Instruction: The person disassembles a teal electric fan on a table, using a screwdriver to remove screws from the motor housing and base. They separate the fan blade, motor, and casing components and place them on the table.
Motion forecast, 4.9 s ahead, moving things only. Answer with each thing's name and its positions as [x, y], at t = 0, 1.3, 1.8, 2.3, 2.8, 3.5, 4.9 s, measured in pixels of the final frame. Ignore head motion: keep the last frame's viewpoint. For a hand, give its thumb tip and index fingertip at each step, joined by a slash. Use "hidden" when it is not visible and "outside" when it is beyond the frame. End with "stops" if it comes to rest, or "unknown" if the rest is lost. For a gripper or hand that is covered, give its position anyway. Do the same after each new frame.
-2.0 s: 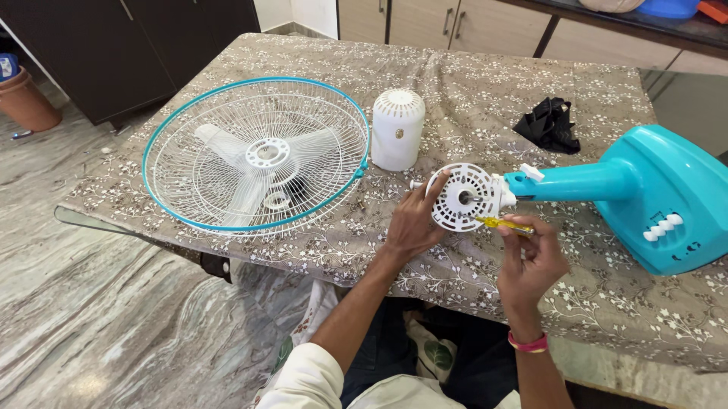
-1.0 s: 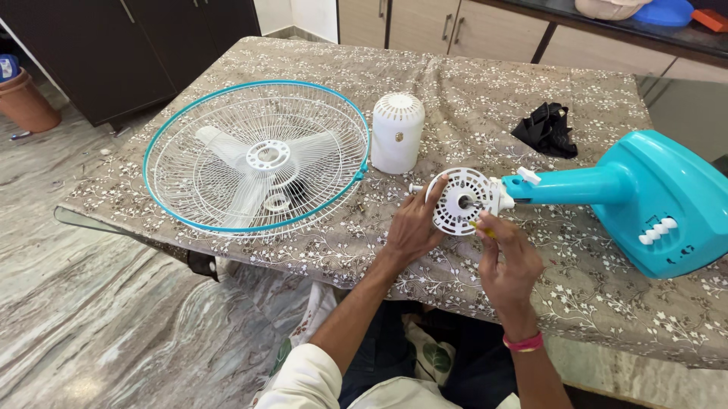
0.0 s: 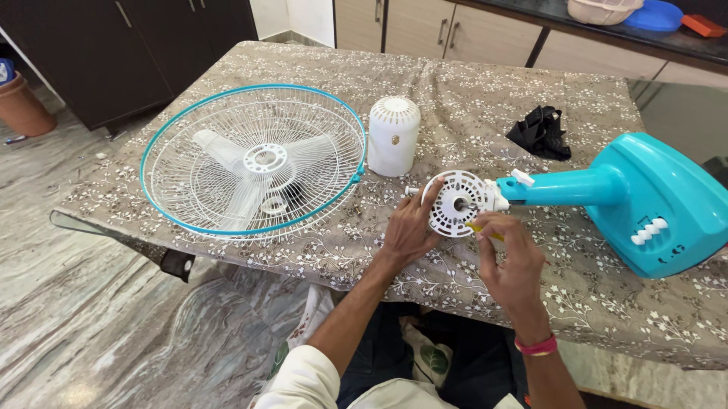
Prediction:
yellow-handled screwdriver: [485, 231] [490, 228] [490, 227] [483, 232] [493, 231] [495, 229] [506, 226]
right hand: [479, 232]/[484, 228] [480, 230]/[497, 209] [477, 234]/[495, 212] [469, 235]/[482, 221] [480, 229]/[495, 216] [479, 227]/[506, 212] [484, 220]/[511, 206]

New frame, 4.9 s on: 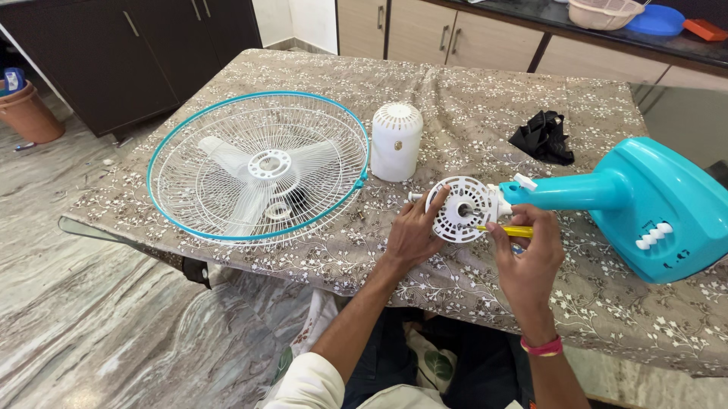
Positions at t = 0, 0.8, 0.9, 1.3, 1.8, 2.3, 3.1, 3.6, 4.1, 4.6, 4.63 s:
yellow-handled screwdriver: [508, 231] [530, 226] [523, 230] [477, 240] [484, 240] [478, 243] [420, 222] [433, 191] [488, 205] [476, 213] [476, 213]
left hand: [451, 229]/[444, 184] [450, 232]/[444, 184] [451, 231]/[444, 185] [448, 231]/[442, 184] [445, 231]/[443, 185] [449, 230]/[442, 185] [426, 222]/[446, 193] [450, 234]/[435, 197] [453, 232]/[430, 179] [447, 233]/[436, 179] [447, 233]/[436, 179]
right hand: [487, 224]/[513, 210] [511, 228]/[535, 209] [507, 230]/[506, 210] [454, 232]/[464, 226] [456, 231]/[470, 226] [458, 232]/[465, 227] [380, 226]/[376, 223] [420, 198]/[412, 190] [487, 206]/[497, 197] [473, 215]/[485, 201] [473, 215]/[484, 201]

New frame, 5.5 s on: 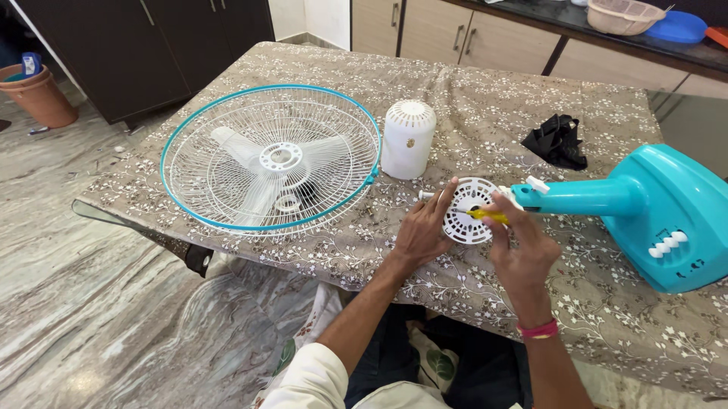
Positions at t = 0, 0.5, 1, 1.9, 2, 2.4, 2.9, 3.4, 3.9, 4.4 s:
right hand: [483, 216]/[495, 193] [474, 220]/[490, 201] [472, 219]/[488, 214] [480, 221]/[484, 204] [461, 227]/[480, 198] [478, 225]/[476, 207] [484, 226]/[487, 217] [479, 223]/[484, 211] [480, 222]/[485, 202] [484, 222]/[488, 209]

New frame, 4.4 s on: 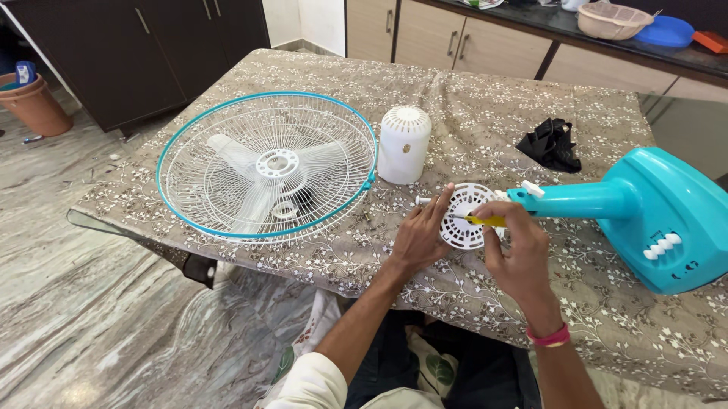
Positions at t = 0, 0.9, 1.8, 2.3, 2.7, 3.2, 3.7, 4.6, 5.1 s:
yellow-handled screwdriver: [485, 220] [483, 218] [527, 215] [470, 223] [488, 215] [486, 213] [481, 214] [482, 218] [422, 216]
left hand: [456, 238]/[445, 184] [456, 238]/[447, 184] [462, 240]/[444, 185] [460, 242]/[439, 184] [459, 237]/[438, 182] [458, 234]/[437, 183] [459, 237]/[439, 183] [451, 234]/[441, 184] [446, 228]/[458, 198]
right hand: [481, 226]/[484, 213] [470, 220]/[486, 200] [502, 210]/[502, 201] [454, 222]/[466, 213] [450, 226]/[462, 215] [453, 223]/[461, 209] [453, 225]/[460, 215] [445, 220]/[454, 211] [391, 236]/[384, 228]

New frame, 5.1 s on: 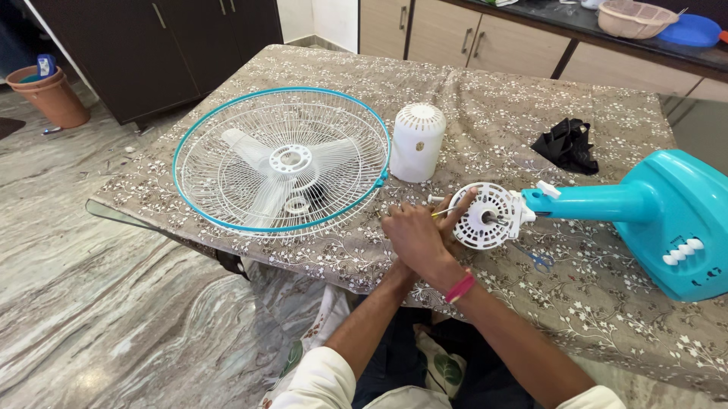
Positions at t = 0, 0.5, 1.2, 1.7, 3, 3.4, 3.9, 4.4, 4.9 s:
yellow-handled screwdriver: [433, 215] [504, 195] [544, 208] [526, 210] [520, 205] [515, 207] [518, 202] [517, 209] [521, 204]
left hand: [457, 228]/[471, 197] [474, 244]/[450, 185] [478, 243]/[477, 193] [473, 238]/[480, 191] [476, 235]/[454, 183] [475, 240]/[454, 185] [476, 235]/[456, 185] [476, 240]/[473, 192] [464, 238]/[475, 191]
right hand: [401, 234]/[395, 226] [492, 199]/[495, 186] [548, 199]/[551, 199] [522, 205]/[530, 203] [514, 211]/[528, 197] [507, 210]/[520, 205] [509, 212]/[523, 192] [519, 215]/[513, 198] [518, 209]/[523, 194]

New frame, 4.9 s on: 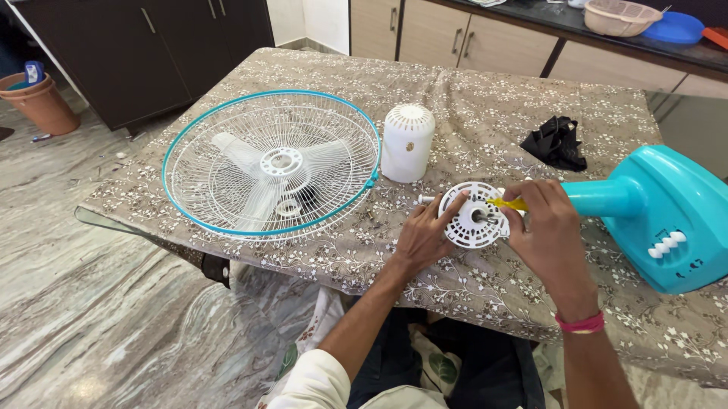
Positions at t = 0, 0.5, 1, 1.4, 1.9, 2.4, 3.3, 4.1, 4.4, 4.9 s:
yellow-handled screwdriver: [508, 203] [508, 206] [515, 205] [510, 205] [514, 199] [513, 203] [525, 202] [550, 222] [542, 188] hidden
right hand: [506, 208]/[511, 194] [503, 203]/[510, 199] [495, 205]/[517, 190] [498, 209]/[515, 193] [501, 202]/[516, 190] [503, 211]/[513, 198] [515, 199]/[521, 189] [473, 200]/[481, 196] [473, 204]/[478, 196] [474, 201]/[474, 193]

